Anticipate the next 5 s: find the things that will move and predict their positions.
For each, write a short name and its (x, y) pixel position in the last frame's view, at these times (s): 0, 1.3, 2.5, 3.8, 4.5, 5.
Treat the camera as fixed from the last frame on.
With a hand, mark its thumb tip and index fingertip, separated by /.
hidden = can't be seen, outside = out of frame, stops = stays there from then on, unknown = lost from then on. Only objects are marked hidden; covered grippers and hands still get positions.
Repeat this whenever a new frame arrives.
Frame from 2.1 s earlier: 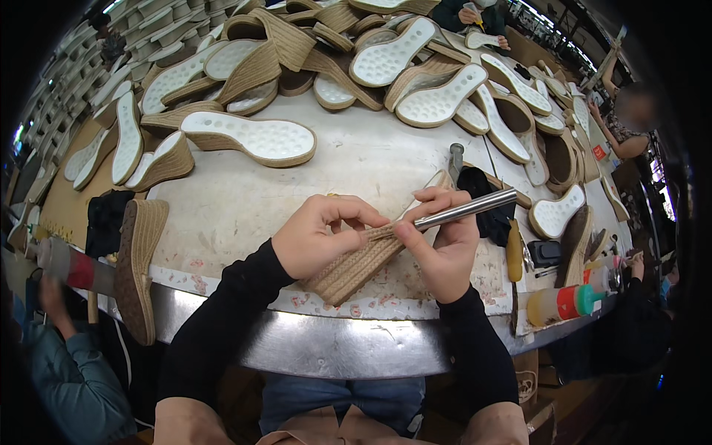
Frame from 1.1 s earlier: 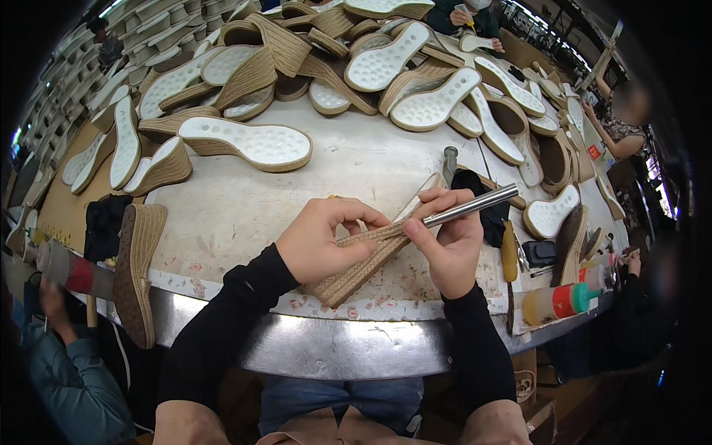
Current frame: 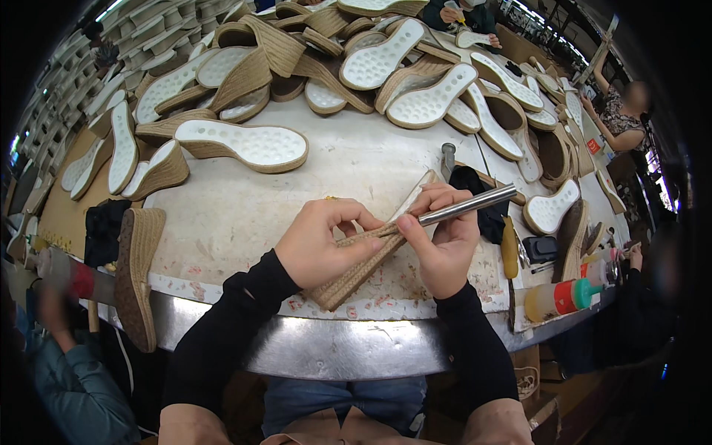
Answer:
jute-wrapped wedge sole: (373, 248) (373, 242) (368, 248) (343, 249) (320, 247) (306, 242)
steel-handled awl: (459, 207) (462, 201) (457, 194) (480, 190) stops
left hand: (377, 246)/(378, 232) (375, 245)/(379, 224) (377, 233)/(382, 225) (314, 306)/(259, 231) (362, 247)/(362, 154) (232, 175)/(215, 155)
right hand: (399, 218)/(432, 201) (405, 223)/(432, 196) (404, 216)/(429, 194) (449, 182)/(462, 181) stops

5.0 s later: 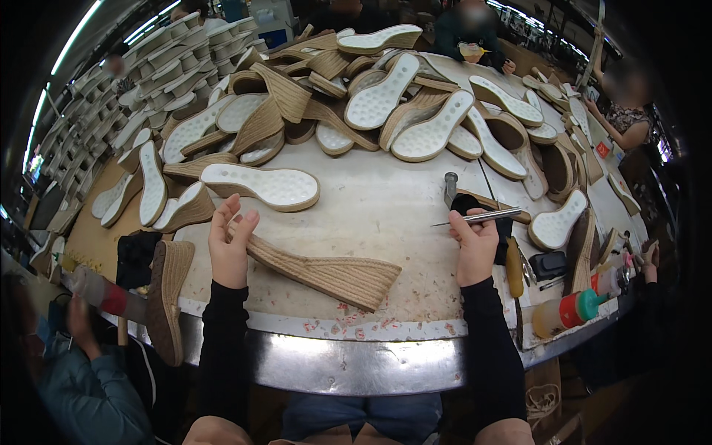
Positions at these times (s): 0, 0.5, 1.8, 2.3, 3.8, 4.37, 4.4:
jute-wrapped wedge sole: (320, 273) (319, 275) (291, 278) (288, 276) stops
steel-handled awl: (484, 217) (482, 216) (428, 323) (416, 335) (424, 312) stops
left hand: (251, 214)/(236, 196) (258, 227)/(236, 198) (350, 302)/(351, 281) (350, 297)/(353, 281) (338, 285)/(352, 279) stops
right hand: (451, 213)/(465, 210) (449, 216)/(462, 212) (370, 305)/(386, 303) (366, 309)/(380, 309) (367, 299)/(380, 296) stops

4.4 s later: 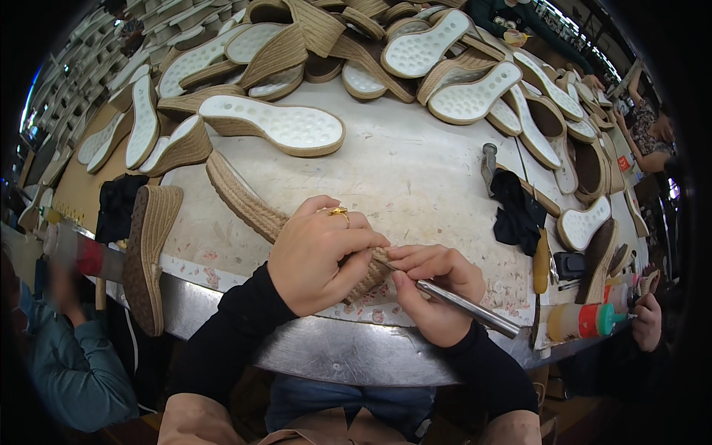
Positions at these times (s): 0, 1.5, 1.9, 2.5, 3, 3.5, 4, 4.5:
steel-handled awl: (458, 304) (473, 280) (471, 285) (468, 286) (470, 282) (471, 288) (467, 289) (464, 287)
right hand: (393, 277)/(412, 276) (406, 266)/(424, 268) (403, 268)/(423, 270) stops

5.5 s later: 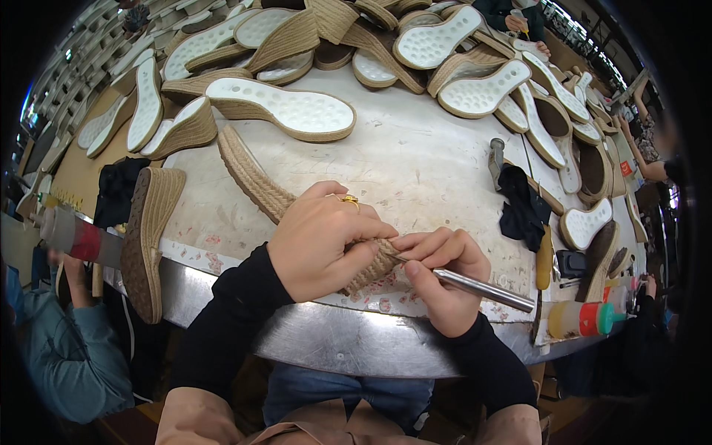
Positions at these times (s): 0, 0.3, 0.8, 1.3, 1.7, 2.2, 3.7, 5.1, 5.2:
steel-handled awl: (474, 286) (471, 285) (473, 259) (479, 272) (477, 281) (481, 257) (464, 304) (426, 275) (426, 275)
left hand: (369, 247)/(385, 242) (367, 245)/(385, 241) (369, 243)/(384, 246) (369, 244)/(385, 246) (371, 253)/(386, 245) (374, 254)/(382, 247) (376, 256)/(383, 247) (388, 272)/(381, 240) (387, 272)/(380, 240)
right hand: (405, 265)/(424, 267) (403, 263)/(422, 268) (412, 250)/(431, 252) (412, 259)/(430, 261) (409, 261)/(426, 265) (414, 252)/(434, 252) (404, 266)/(421, 273) (414, 291)/(394, 259) (412, 292)/(393, 258)

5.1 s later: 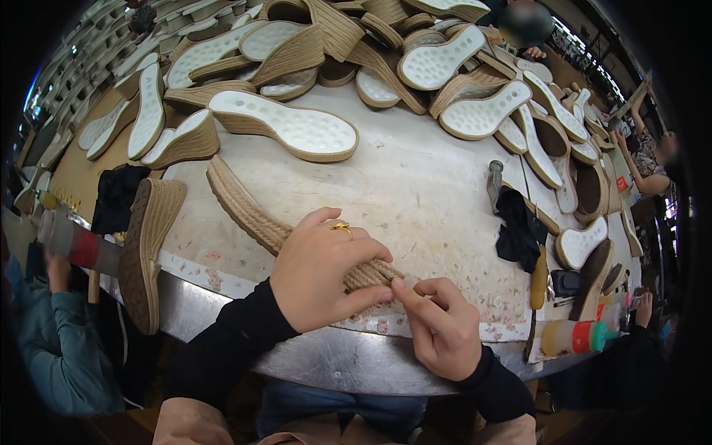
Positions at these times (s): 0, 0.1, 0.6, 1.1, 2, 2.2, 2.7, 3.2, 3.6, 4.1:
steel-handled awl: (424, 297) (424, 297) (424, 297) (432, 302) (458, 301) (436, 316) (432, 316) (442, 319) (465, 304) (445, 293)
left hand: (387, 294)/(381, 263) (387, 294)/(380, 263) (385, 295)/(383, 266) (388, 293)/(383, 262) (386, 296)/(384, 268) (387, 293)/(384, 263) (387, 288)/(383, 263) (391, 283)/(385, 261) (386, 295)/(396, 237) (379, 296)/(394, 202)
right hand: (412, 312)/(394, 281) (410, 313)/(393, 280) (426, 313)/(393, 279) (426, 313)/(407, 283) (432, 300)/(413, 277) (425, 312)/(407, 286) (416, 310)/(399, 282) (423, 292)/(404, 285) (446, 301)/(434, 275) (427, 309)/(397, 277)

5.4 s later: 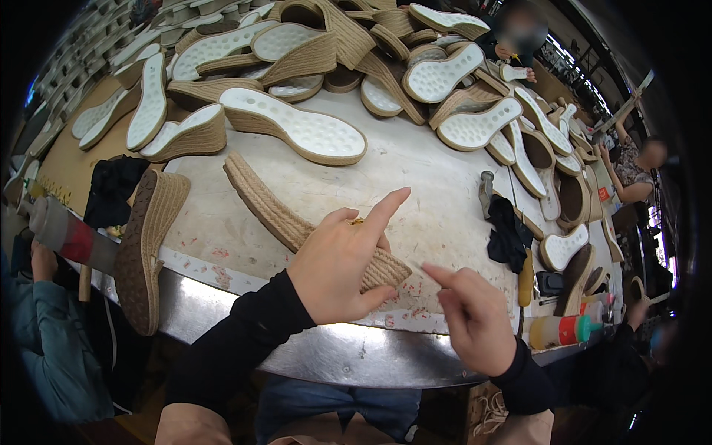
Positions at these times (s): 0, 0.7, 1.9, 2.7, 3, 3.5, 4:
steel-handled awl: (454, 298) (461, 257) (458, 331) (446, 347) (453, 342) (449, 342) (458, 336)
left hand: (385, 292)/(405, 192) (384, 294)/(403, 187) (374, 278)/(404, 190) (374, 291)/(403, 192) (377, 288)/(400, 183) (378, 286)/(397, 173) (379, 286)/(394, 172)
right hand: (448, 295)/(433, 265) (467, 230)/(476, 208) (400, 298)/(418, 300) (395, 308)/(400, 299) (395, 303)/(408, 297) (395, 301)/(413, 301) (399, 295)/(418, 298)

